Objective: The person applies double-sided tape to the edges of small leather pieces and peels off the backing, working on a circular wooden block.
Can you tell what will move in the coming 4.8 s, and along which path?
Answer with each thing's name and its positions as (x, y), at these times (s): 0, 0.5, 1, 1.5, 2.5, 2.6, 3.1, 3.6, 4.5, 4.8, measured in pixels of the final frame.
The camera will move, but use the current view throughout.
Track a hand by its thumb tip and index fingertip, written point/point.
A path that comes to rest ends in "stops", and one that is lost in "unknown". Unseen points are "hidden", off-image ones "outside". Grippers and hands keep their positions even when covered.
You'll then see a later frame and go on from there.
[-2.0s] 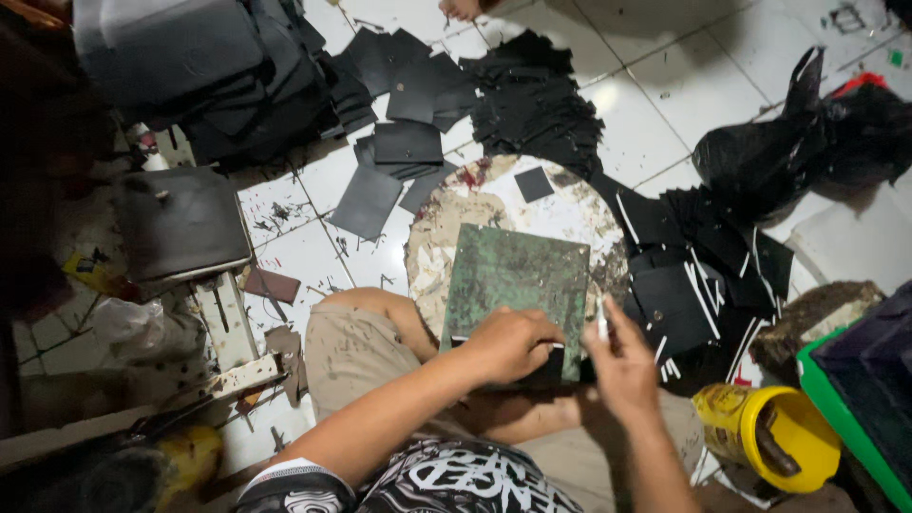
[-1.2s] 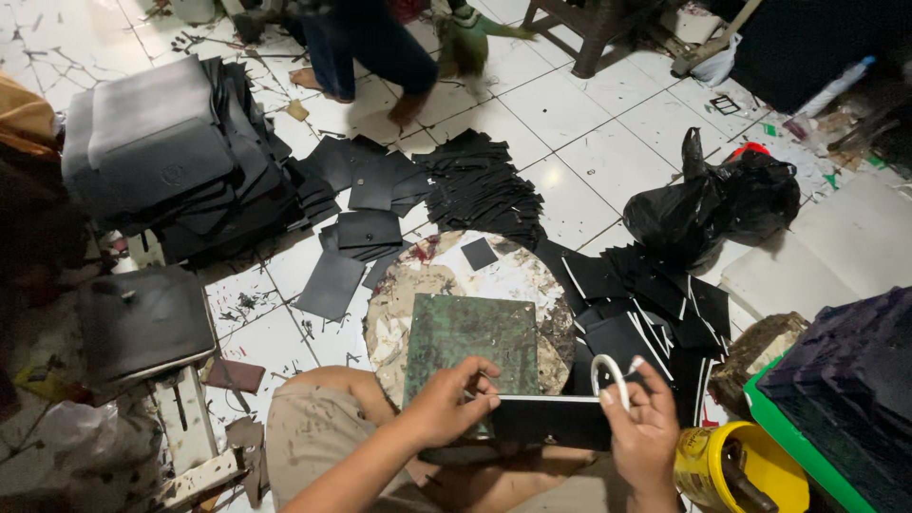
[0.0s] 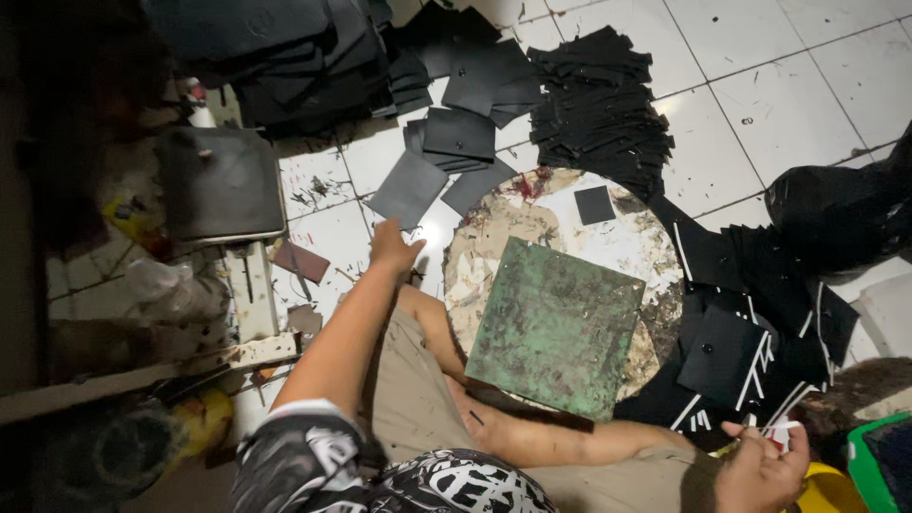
roll of white double-sided tape: (755, 439) (704, 406) (690, 409) (666, 437) (663, 442) (653, 441) (560, 416) (548, 408) (560, 406) (580, 418)
black leather piece with snap: (408, 191) (410, 189) (447, 239) (563, 400) (565, 401) (564, 400) (560, 404) (556, 397) stops
left hand: (424, 239)/(399, 221) (400, 216)/(374, 198) (429, 249)/(439, 238) (553, 389)/(559, 350) (532, 436)/(540, 375) (532, 438)/(538, 377) (531, 441)/(532, 377) (524, 441)/(527, 372) (514, 442)/(527, 370) (510, 446)/(524, 371)
right hand: (751, 431)/(790, 427) (729, 391)/(752, 376) (712, 415)/(717, 398) (685, 443)/(687, 422) (661, 430)/(665, 421) (649, 431)/(650, 422) (544, 367)/(540, 365) (536, 360)/(532, 361) (548, 363)/(538, 358) (566, 383)/(558, 356)

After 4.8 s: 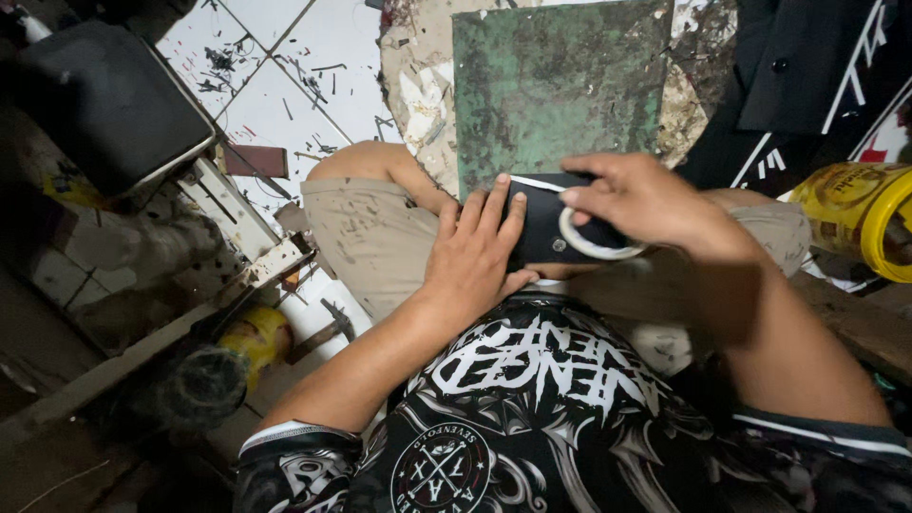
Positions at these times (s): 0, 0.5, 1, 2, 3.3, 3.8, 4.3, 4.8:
roll of white double-sided tape: (600, 228) (659, 218) (653, 220) (645, 219) (646, 222) (659, 208) hidden hidden
black leather piece with snap: (559, 219) (562, 219) (561, 220) (551, 218) (576, 223) (611, 216) (588, 237) (582, 253)
left hand: (529, 280)/(521, 198) (532, 280)/(518, 198) (543, 274)/(538, 183) (576, 266)/(592, 180) (615, 196)/(622, 181) (632, 199)/(638, 187) (653, 219)/(641, 205) (625, 236)/(600, 231)
right hand: (573, 195)/(559, 164) (637, 180)/(642, 188) (633, 182)/(634, 177) (621, 180)/(628, 178) (629, 192)/(628, 186) (653, 194)/(654, 187) (662, 213)/(672, 213) (621, 244)/(629, 229)

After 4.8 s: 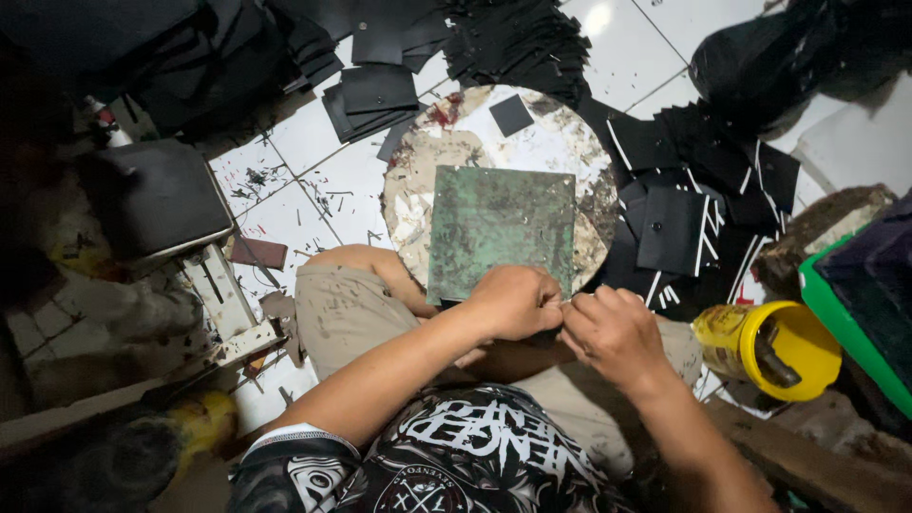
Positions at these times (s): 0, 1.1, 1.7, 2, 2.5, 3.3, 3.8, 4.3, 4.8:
roll of white double-sided tape: hidden (618, 294) (681, 283) (758, 257) (655, 283) (548, 293) (530, 302) (543, 325) (542, 335)
black leather piece with snap: (530, 336) (560, 325) (588, 317) (678, 242) (671, 227) stops
left hand: (560, 314)/(542, 312) (526, 313)/(529, 287) (531, 295)/(530, 257) (518, 301)/(515, 254) (528, 312)/(531, 274) (526, 283)/(532, 266) (512, 295)/(515, 278) (506, 287)/(511, 269) (500, 291)/(501, 266)
right hand: (560, 327)/(565, 316) (621, 299)/(660, 265) (671, 298)/(733, 260) (771, 245)/(825, 250) (672, 279)/(714, 251) (561, 306)/(550, 288) (545, 308)/(538, 304) (542, 311)/(536, 305) (541, 316)/(535, 310)

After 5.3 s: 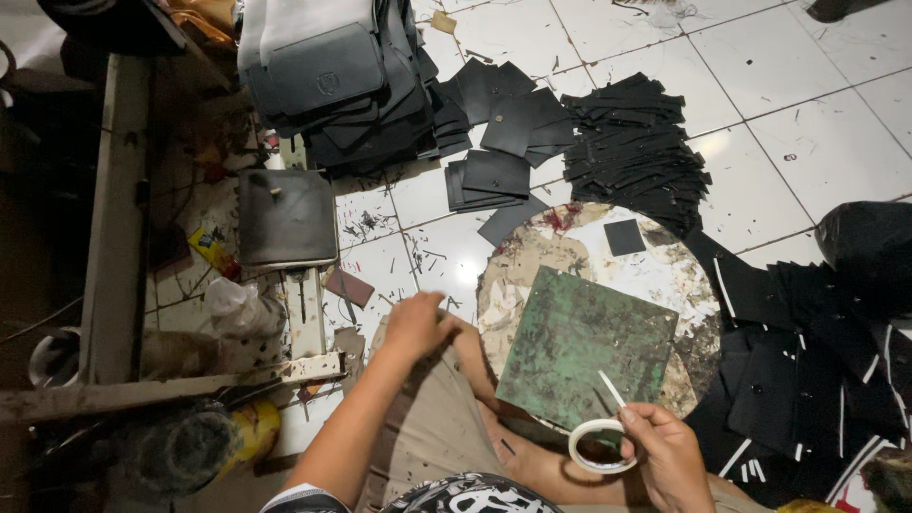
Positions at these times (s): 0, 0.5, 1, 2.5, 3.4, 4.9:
roll of white double-sided tape: (603, 446) (604, 443) (602, 454) (620, 450) outside (601, 448)
black leather piece with snap: (497, 172) (497, 172) (497, 172) (437, 223) (582, 402) (578, 420)
left hand: (457, 319)/(443, 296) (473, 311)/(452, 302) (472, 263)/(461, 247) (427, 240)/(428, 231) (560, 449)/(574, 383) (558, 470)/(561, 388)
right hand: (626, 415)/(620, 414) (624, 405)/(618, 408) (619, 418)/(617, 424) (651, 431)/(649, 430) (678, 444)/(678, 447) (580, 387)/(578, 390)

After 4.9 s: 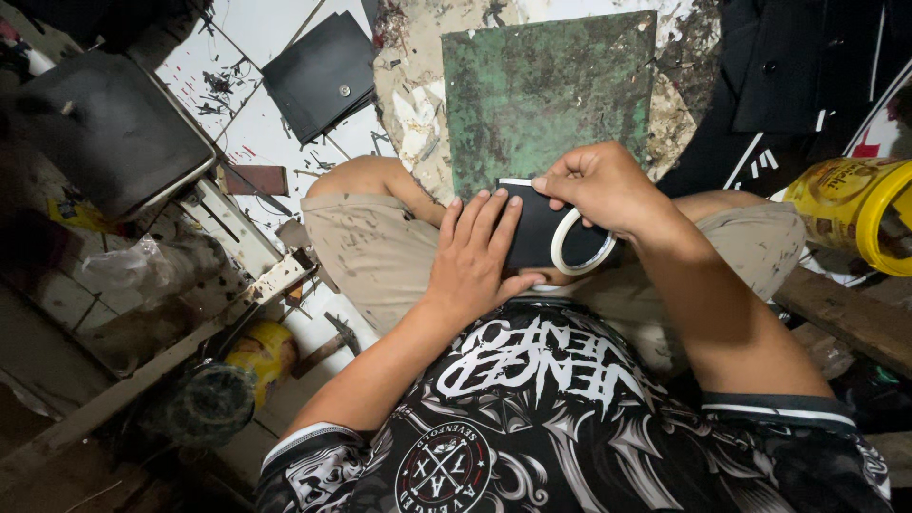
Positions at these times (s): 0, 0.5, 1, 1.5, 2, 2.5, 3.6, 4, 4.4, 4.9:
roll of white double-sided tape: (584, 239) (584, 239) (640, 227) (651, 231) (647, 231) (644, 230) (667, 224) (664, 224) (658, 224) (648, 226)
left hand: (545, 281)/(519, 201) (544, 281)/(520, 198) (543, 282)/(518, 198) (535, 284)/(518, 199) (548, 280)/(534, 185) (560, 276)/(544, 184) (588, 270)/(598, 184) (590, 270)/(600, 183) (592, 271)/(614, 182) (609, 199)/(612, 184)
right hand: (542, 185)/(542, 187) (544, 185)/(543, 186) (603, 201)/(606, 205) (620, 191)/(626, 191) (614, 185)/(621, 186) (611, 186)/(621, 189) (634, 190)/(634, 184) (633, 187)/(636, 182) stops

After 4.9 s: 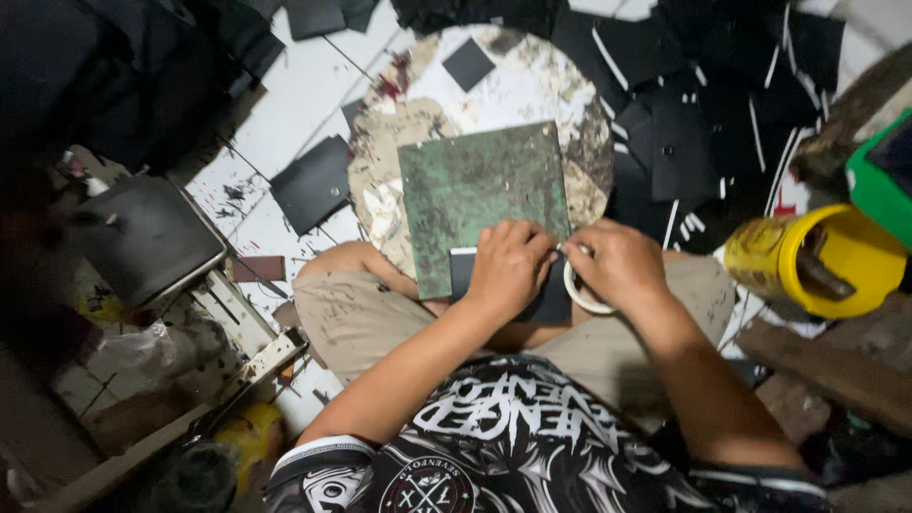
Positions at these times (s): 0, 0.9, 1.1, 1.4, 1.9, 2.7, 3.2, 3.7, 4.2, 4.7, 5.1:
roll of white double-sided tape: (591, 282) (588, 267) (587, 264) (586, 259) (565, 227) (645, 216) (694, 222) (757, 246) (565, 272) (562, 254) (565, 282)
black leather piece with snap: (513, 288) (500, 303) (509, 312) (535, 296) (528, 294) (582, 293) (619, 293) (618, 253) stops
left hand: (553, 260)/(553, 248) (557, 263)/(554, 266) (558, 279)/(550, 275) (548, 261)/(564, 250) (526, 259)/(530, 233) (517, 271)/(518, 245) (546, 271)/(548, 224) (509, 281)/(506, 238) (557, 269)/(557, 245) (553, 266)/(546, 237) (547, 273)/(543, 242)
right hand: (568, 248)/(572, 245) (574, 269)/(576, 268) (571, 276)/(584, 275) (582, 240)/(586, 197) (551, 253)/(571, 189) (649, 232)/(694, 176) (704, 234)/(756, 181) (780, 215)/(780, 211) (574, 280)/(561, 243) (571, 271)/(577, 234) (576, 279)/(570, 268)

